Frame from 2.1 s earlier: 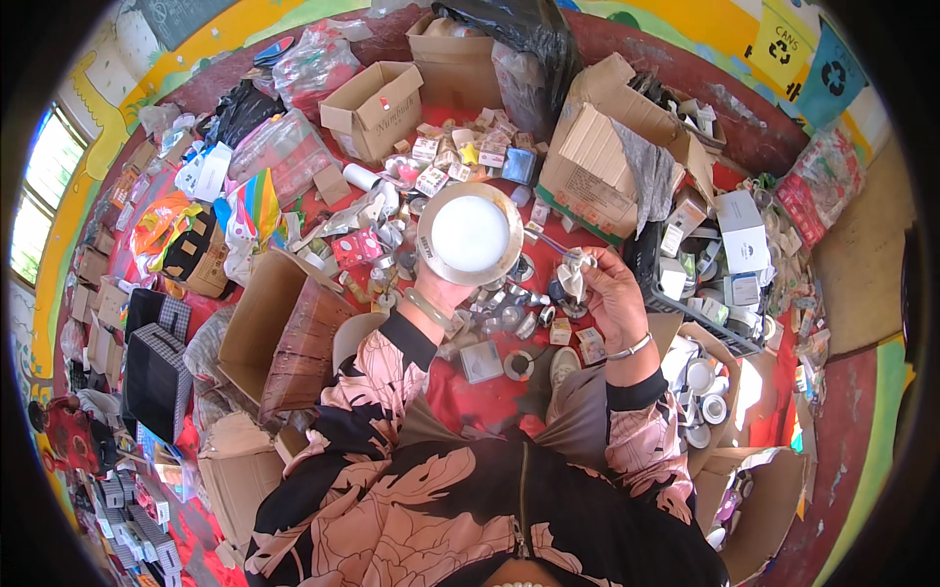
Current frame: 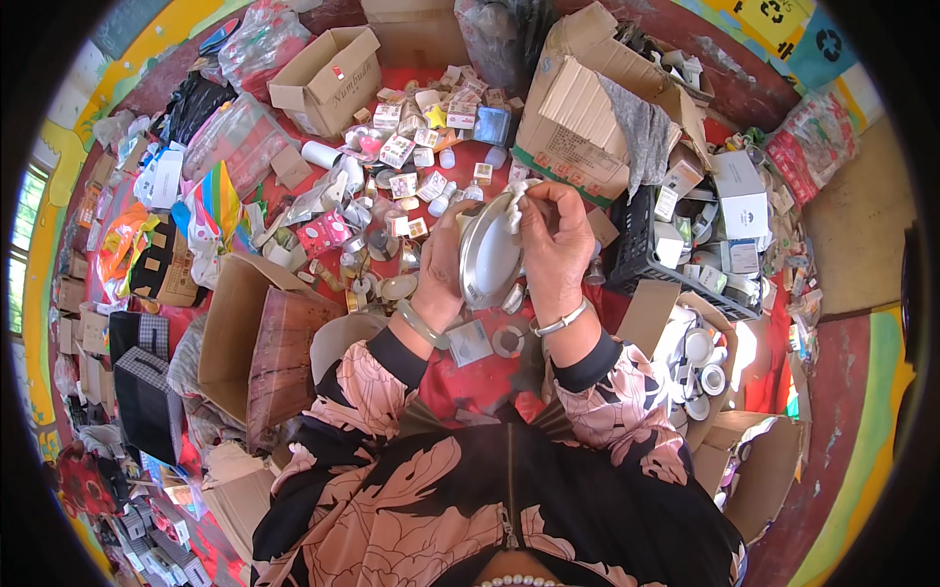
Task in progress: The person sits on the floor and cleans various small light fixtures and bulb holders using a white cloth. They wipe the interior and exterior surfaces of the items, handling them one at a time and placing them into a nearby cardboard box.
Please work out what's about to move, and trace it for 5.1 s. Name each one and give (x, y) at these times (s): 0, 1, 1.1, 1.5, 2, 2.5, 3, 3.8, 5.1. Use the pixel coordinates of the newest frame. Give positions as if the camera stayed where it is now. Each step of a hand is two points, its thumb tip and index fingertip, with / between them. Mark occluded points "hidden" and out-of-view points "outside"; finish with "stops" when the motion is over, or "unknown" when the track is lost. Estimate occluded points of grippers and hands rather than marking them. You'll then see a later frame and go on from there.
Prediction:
round metal-rimmed LED downlight: (492, 252) (482, 241) (480, 235) (476, 239) (454, 253) (473, 268) (473, 271) (457, 243) (489, 270)
small white cloth: (515, 203) (506, 200) (466, 237) (577, 173) (497, 256) (512, 233) (510, 240) (493, 259) (507, 210)
left hand: (499, 260)/(476, 204) (468, 223)/(475, 193) (480, 234)/(480, 199) (451, 217)/(478, 196) (418, 217)/(463, 207) (441, 233)/(470, 222) (441, 225)/(476, 219) (430, 213)/(459, 204) (504, 265)/(499, 234)
right hand: (521, 207)/(533, 200) (504, 221)/(507, 216) (490, 235)/(491, 229) (578, 176)/(588, 162) (515, 264)/(509, 255) (523, 252)/(521, 242) (522, 260)/(516, 251) (508, 258)/(502, 247) (511, 236)/(510, 227)

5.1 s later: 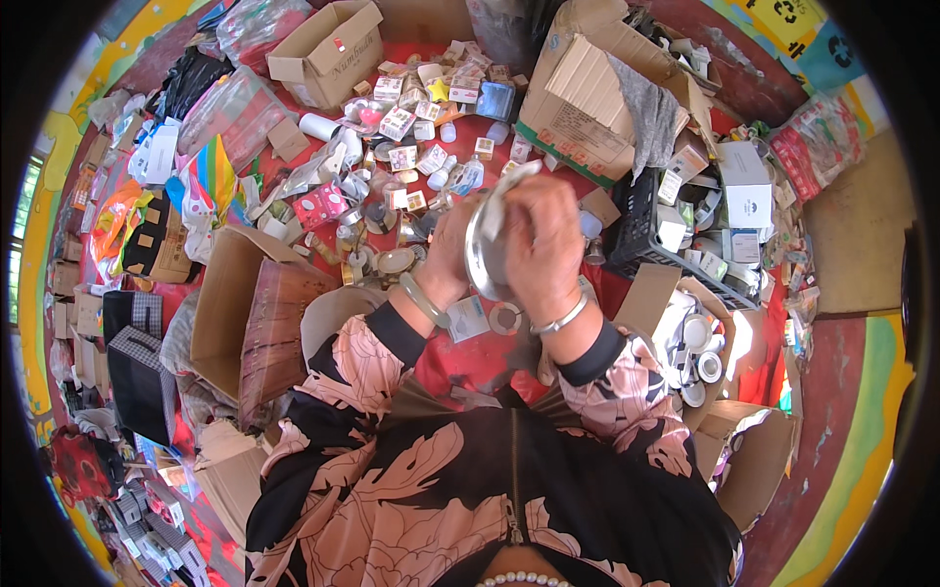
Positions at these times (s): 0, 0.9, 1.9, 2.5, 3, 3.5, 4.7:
round metal-rimmed LED downlight: (492, 242) (509, 246) (486, 222) (509, 236) (504, 241) (510, 252) (485, 219)
small white cloth: (514, 179) (527, 183) (552, 174) (562, 241) (549, 236) (553, 223) (523, 195)
left hand: (507, 237)/(503, 205) (496, 221)/(507, 200) (457, 189)/(489, 174) (480, 194)/(514, 188) (486, 201)/(509, 200) (493, 209)/(518, 207) (461, 184)/(488, 180)
right hand: (517, 207)/(517, 197) (535, 198)/(538, 190) (560, 180)/(564, 163) (547, 223)/(551, 214) (537, 218)/(547, 210) (528, 220)/(546, 209) (544, 226)/(532, 208)

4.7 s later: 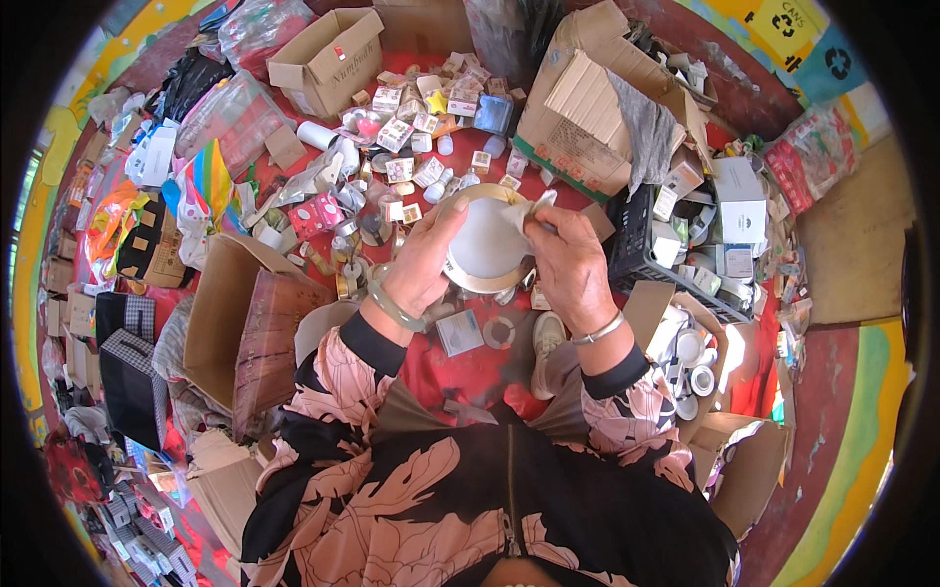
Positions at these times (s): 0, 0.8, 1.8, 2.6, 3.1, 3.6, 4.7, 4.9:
round metal-rimmed LED downlight: (486, 238) (500, 261) (504, 275) (484, 233) (487, 232) (501, 232) (498, 254) (498, 249)
small white cloth: (524, 214) (529, 242) (515, 239) (510, 273) (525, 244) (530, 210) (499, 202) (509, 198)
left hand: (464, 202)/(490, 198) (492, 227)/(515, 223) (497, 236)/(519, 231) (455, 200)/(476, 191) (461, 202)/(484, 194) (470, 205)/(494, 195) (492, 238)/(495, 198) (493, 244)/(493, 199)
right hand: (544, 245)/(534, 228) (552, 262)/(544, 255) (540, 266)/(531, 257) (519, 278)/(510, 269) (530, 258)/(521, 248) (543, 227)/(541, 216) (516, 216)/(517, 207) (522, 213)/(523, 206)

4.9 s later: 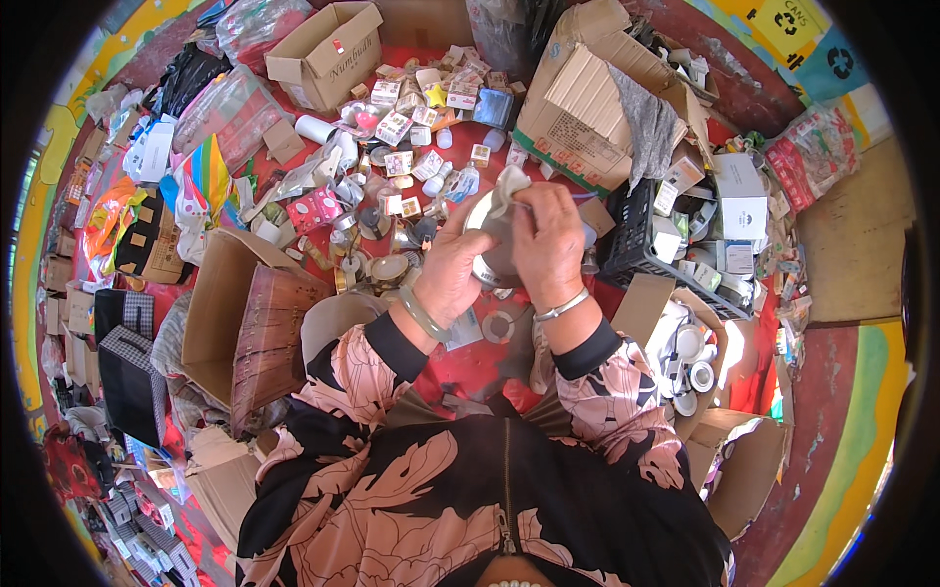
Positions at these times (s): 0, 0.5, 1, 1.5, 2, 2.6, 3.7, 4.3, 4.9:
round metal-rimmed LED downlight: (496, 242) (498, 226) (500, 227) (505, 240) (505, 234) (498, 205) (498, 247) (513, 249) (531, 240)
small white cloth: (507, 191) (499, 199) (502, 197) (512, 186) (551, 176) (548, 263) (566, 298) (577, 289) (595, 270)
left hand: (490, 237)/(491, 192) (499, 243)/(502, 189) (493, 247)/(494, 194) (501, 250)/(498, 197) (490, 246)/(490, 193) (464, 199)/(470, 168) (477, 213)/(463, 226) (480, 224)/(467, 233) (496, 246)/(506, 191)
right hand: (520, 206)/(521, 199) (519, 205)/(521, 202) (519, 208)/(520, 203) (518, 205)/(518, 201) (552, 187)/(556, 182) (530, 212)/(533, 200) (532, 249)/(533, 199) (547, 243)/(546, 201) (567, 227)/(560, 188)

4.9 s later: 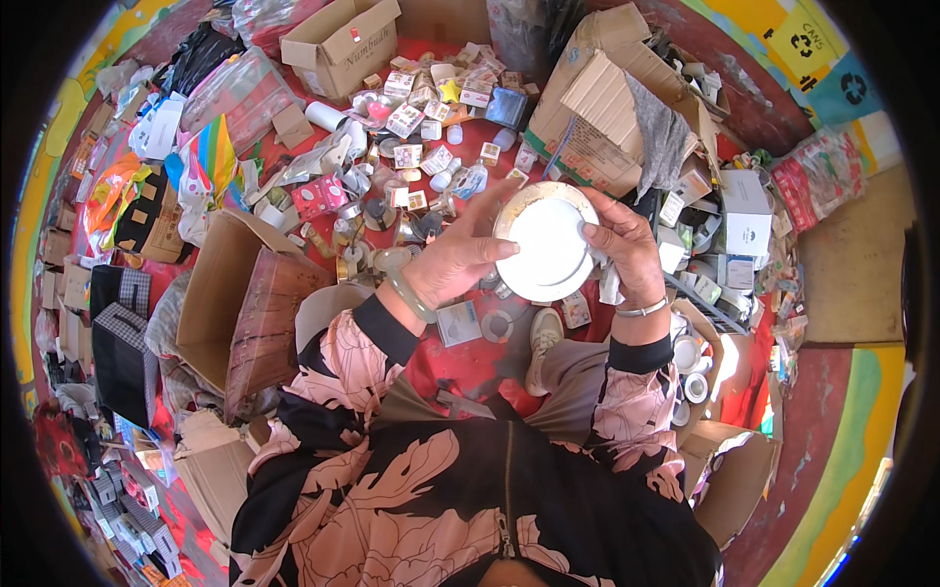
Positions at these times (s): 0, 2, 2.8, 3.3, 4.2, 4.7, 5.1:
round metal-rimmed LED downlight: (545, 241) (528, 245) (532, 247) (506, 215) (520, 236) (495, 213) (508, 220)
small white cloth: (605, 276) (538, 210) (536, 223) (531, 237) (539, 220) (518, 245) (503, 264)
left hand: (512, 244)/(524, 191) (531, 285)/(529, 214) (520, 269)/(530, 207) (484, 237)/(496, 181) (483, 217)/(520, 196) (444, 179)/(495, 171) (462, 192)/(506, 188)
right hand: (582, 231)/(576, 192) (561, 213)/(555, 201) (546, 219)/(546, 203) (539, 228)/(537, 220) (552, 212)/(553, 198) (533, 254)/(522, 235) (517, 256)/(510, 247)

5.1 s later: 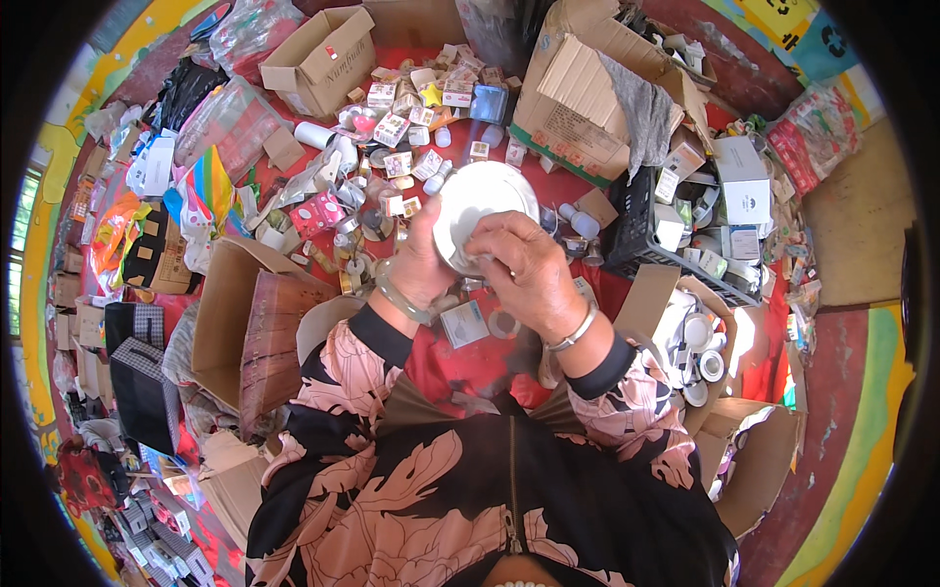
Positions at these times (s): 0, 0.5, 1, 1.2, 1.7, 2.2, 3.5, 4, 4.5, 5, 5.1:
round metal-rimmed LED downlight: (485, 216) (476, 223) (487, 229) (471, 205) (479, 203) (496, 220) (508, 212) (475, 197) (492, 213) (481, 222) (480, 222)
small white cloth: (482, 261) (502, 185) (478, 185) (460, 236) (608, 169) (540, 227) (561, 220) (603, 212) (559, 192) (534, 232) (532, 231)
left hand: (433, 195)/(480, 185) (420, 194)/(467, 176) (438, 198)/(484, 186) (421, 190)/(464, 168) (492, 248)/(465, 177) (508, 275)/(533, 251) (467, 222)/(478, 187) (418, 189)/(444, 175) (452, 199)/(468, 190) (447, 199)/(457, 192) (448, 196)/(457, 191)
right hand: (496, 252)/(486, 243) (530, 203)/(511, 173) (501, 236)/(479, 210) (499, 260)/(470, 241) (623, 179)/(624, 158) (550, 227)/(546, 213) (566, 210)/(561, 195) (617, 209)/(609, 200) (569, 196)/(566, 174) (539, 225)/(530, 214) (538, 227)/(531, 216)

